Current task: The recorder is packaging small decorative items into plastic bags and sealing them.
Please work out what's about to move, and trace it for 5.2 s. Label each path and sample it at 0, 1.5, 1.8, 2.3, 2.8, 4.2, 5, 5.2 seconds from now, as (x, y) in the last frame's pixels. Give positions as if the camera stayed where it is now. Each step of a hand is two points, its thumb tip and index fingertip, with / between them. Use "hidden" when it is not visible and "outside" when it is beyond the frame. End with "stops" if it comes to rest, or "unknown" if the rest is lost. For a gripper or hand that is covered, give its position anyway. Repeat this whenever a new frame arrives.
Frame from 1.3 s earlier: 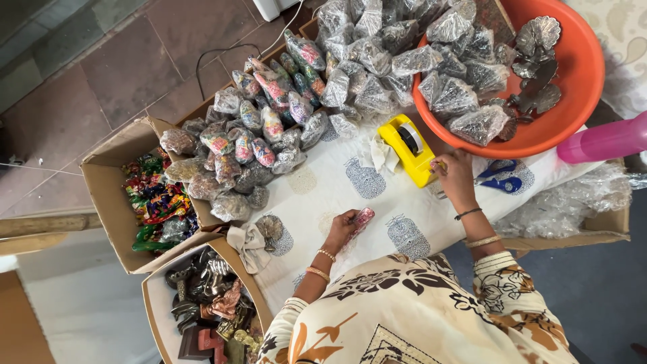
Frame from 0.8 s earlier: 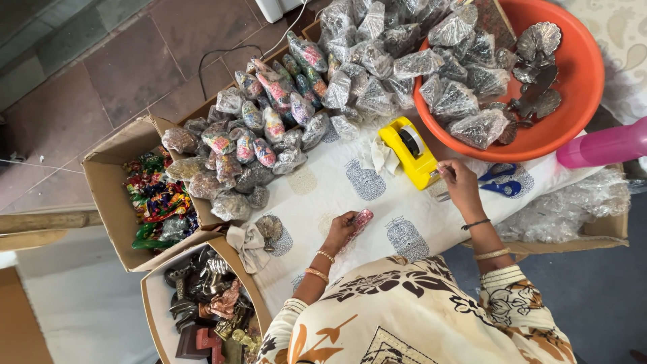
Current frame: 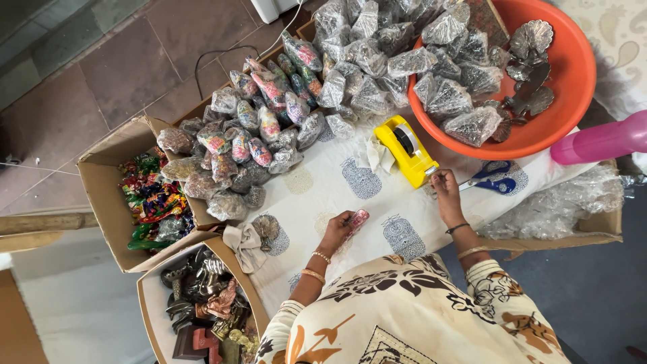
pink figurine in clear plastic wrap: (357, 221) (351, 220) (357, 225) (363, 227) (363, 227) (365, 233) stops
left hand: (356, 226)/(360, 217) (351, 224)/(354, 215) (355, 230)/(357, 220) (361, 233)/(362, 224) stops
right hand: (433, 176)/(433, 175) (414, 188)/(417, 189) (367, 209)/(366, 213) (366, 218)/(364, 220) (368, 220)/(363, 221) (367, 222)/(362, 223) (372, 234)/(364, 230) (371, 230)/(361, 227)

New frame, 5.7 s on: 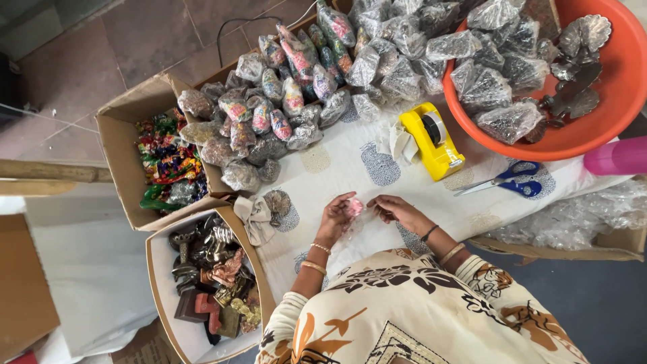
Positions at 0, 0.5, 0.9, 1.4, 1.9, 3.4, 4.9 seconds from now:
pink figurine in clear plastic wrap: (353, 209) (345, 209) (348, 200) (356, 199) (359, 202) (339, 208) (335, 222)
left hand: (352, 215)/(354, 194) (343, 206)/(345, 195) (349, 200)/(346, 191) (354, 203)/(352, 194) (362, 203)/(352, 188) (317, 221)/(305, 207) (311, 228)/(301, 224)
right hand: (379, 200)/(370, 206) (353, 208)/(352, 193) (355, 197)/(356, 192) (357, 199)/(356, 189) (363, 198)/(362, 193) (373, 205)/(366, 191) (337, 232)/(324, 223)

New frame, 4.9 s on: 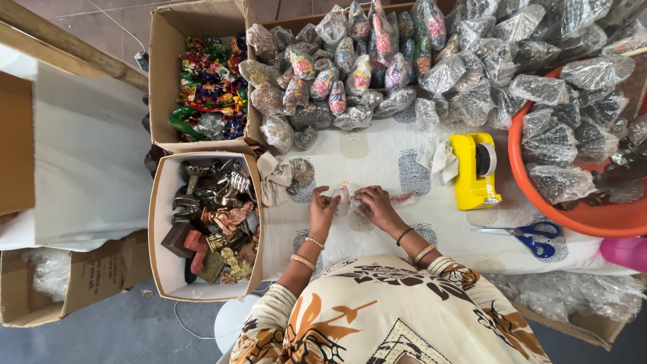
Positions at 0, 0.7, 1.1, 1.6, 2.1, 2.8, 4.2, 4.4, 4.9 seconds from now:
left hand: (338, 198)/(329, 190) (344, 195)/(348, 191) (352, 194)/(347, 189) (352, 199)/(354, 188) (351, 204)/(344, 198) (348, 206)/(355, 195) (355, 195)/(356, 192) (351, 200)/(349, 195) (351, 218)/(348, 202)
right hand: (363, 211)/(354, 198) (354, 215)/(353, 196) (360, 199)/(361, 192) (363, 198)/(369, 183) (359, 199)/(365, 197) (358, 207)/(358, 202) (367, 217)/(366, 203) stops

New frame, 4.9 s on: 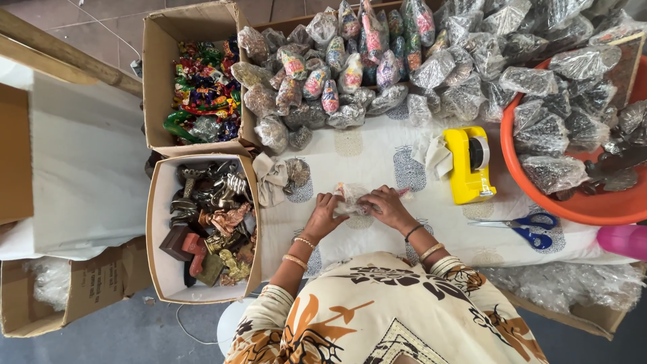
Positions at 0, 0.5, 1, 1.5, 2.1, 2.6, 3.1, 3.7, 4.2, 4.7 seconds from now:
left hand: (346, 217)/(343, 202) (338, 208)/(336, 198) (332, 214)/(340, 206) (353, 201)/(357, 200) (355, 187)/(352, 176) (352, 205)/(354, 195) (354, 201)/(354, 199) (358, 202)/(353, 187) (360, 209)/(356, 190) (360, 204)/(360, 200)
right hand: (365, 211)/(360, 202) (351, 204)/(363, 199) (349, 205)/(365, 198) (359, 205)/(363, 196) (356, 209)/(364, 198) (355, 209)/(365, 198) (358, 208)/(362, 200) (362, 206)/(364, 187) (365, 210)/(369, 196) (367, 208)/(370, 202)

